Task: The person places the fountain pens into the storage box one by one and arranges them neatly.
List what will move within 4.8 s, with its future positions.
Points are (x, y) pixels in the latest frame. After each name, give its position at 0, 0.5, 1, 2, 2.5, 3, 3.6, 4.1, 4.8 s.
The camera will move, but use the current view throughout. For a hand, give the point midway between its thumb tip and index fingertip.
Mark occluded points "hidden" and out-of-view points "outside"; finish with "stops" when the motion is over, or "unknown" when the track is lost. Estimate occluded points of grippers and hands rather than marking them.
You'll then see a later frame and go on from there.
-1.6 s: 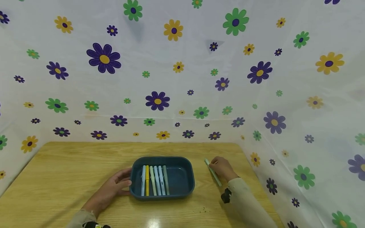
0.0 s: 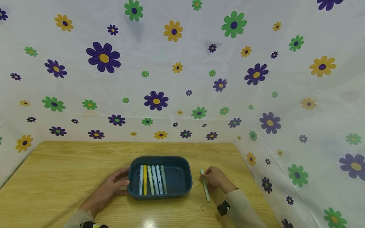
pale green fountain pen: (205, 186) (204, 185) (202, 187) (200, 171) (194, 164) (184, 167) (177, 172) (174, 175) (171, 179)
right hand: (203, 174) (201, 176) (200, 177) (199, 158) (194, 150) (183, 155) (177, 160) (175, 163) (171, 168)

